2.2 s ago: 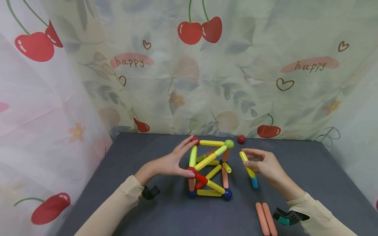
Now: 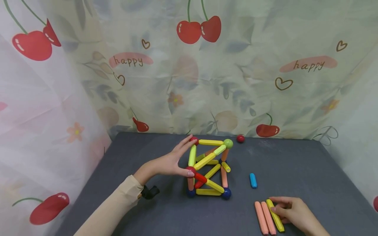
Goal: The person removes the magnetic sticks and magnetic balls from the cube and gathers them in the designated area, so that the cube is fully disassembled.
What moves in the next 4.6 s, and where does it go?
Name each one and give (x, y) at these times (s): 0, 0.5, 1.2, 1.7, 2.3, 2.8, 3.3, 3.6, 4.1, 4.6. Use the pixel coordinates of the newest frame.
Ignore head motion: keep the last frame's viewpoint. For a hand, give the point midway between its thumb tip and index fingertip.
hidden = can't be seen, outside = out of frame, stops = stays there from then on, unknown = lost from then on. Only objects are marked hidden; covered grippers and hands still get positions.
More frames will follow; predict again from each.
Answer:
right hand: (265, 200) (266, 202) (266, 202) (265, 202) (251, 178) (231, 166) (223, 165) stops

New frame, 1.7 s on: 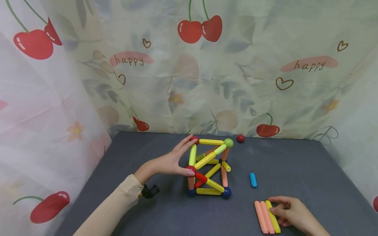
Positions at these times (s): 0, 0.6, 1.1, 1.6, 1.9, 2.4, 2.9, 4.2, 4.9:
long yellow magnetic stick: (226, 166) (226, 166) (226, 166) (227, 167) (227, 166) (227, 163) (228, 163) (242, 181) (268, 193)
right hand: (265, 201) (252, 178) (231, 165) (223, 164) (223, 164) (224, 163) (225, 163) (237, 171) (260, 182)

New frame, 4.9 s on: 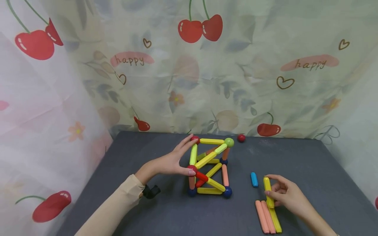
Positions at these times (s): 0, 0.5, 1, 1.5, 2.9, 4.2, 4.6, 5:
long yellow magnetic stick: (269, 193) (280, 208) (281, 215) (281, 215) (279, 217) (285, 227) stops
right hand: (261, 181) (271, 196) (272, 203) (272, 202) (272, 202) (247, 169) (221, 160) (203, 161)

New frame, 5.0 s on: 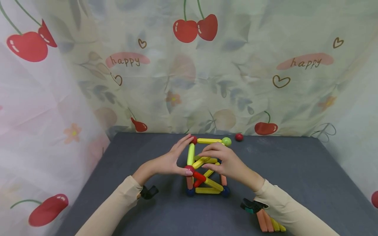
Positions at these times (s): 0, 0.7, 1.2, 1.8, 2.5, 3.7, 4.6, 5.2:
long yellow magnetic stick: (201, 161) (201, 162) (201, 162) (201, 162) (200, 163) (203, 155) (207, 155) (233, 167)
right hand: (201, 162) (197, 164) (197, 164) (197, 164) (196, 166) (199, 155) (203, 155) (223, 160)

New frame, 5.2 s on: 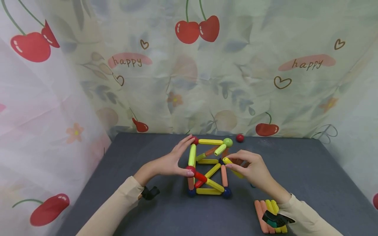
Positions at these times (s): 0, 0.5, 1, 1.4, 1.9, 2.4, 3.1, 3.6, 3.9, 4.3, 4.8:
long yellow magnetic stick: (234, 168) (261, 178) (274, 189) (279, 199) (280, 206) (280, 209) (279, 213) (280, 214) (281, 213) (287, 222) (287, 222)
right hand: (224, 161) (245, 169) (263, 178) (271, 186) (272, 192) (273, 194) (273, 197) (273, 197) (273, 196) (273, 185) (244, 159)

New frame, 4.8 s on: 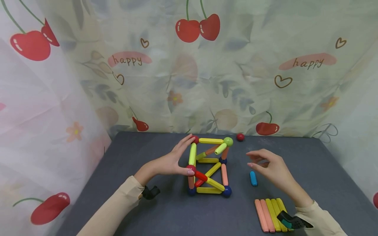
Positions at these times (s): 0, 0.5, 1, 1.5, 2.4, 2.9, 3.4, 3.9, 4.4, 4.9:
short lime-green magnetic stick: (221, 149) (221, 149) (221, 149) (220, 148) (218, 148) (217, 152) (226, 158) (245, 163) (258, 170) (260, 176)
right hand: (245, 158) (223, 150) (219, 149) (218, 148) (216, 148) (214, 152) (223, 157) (240, 159) (251, 164) (254, 168)

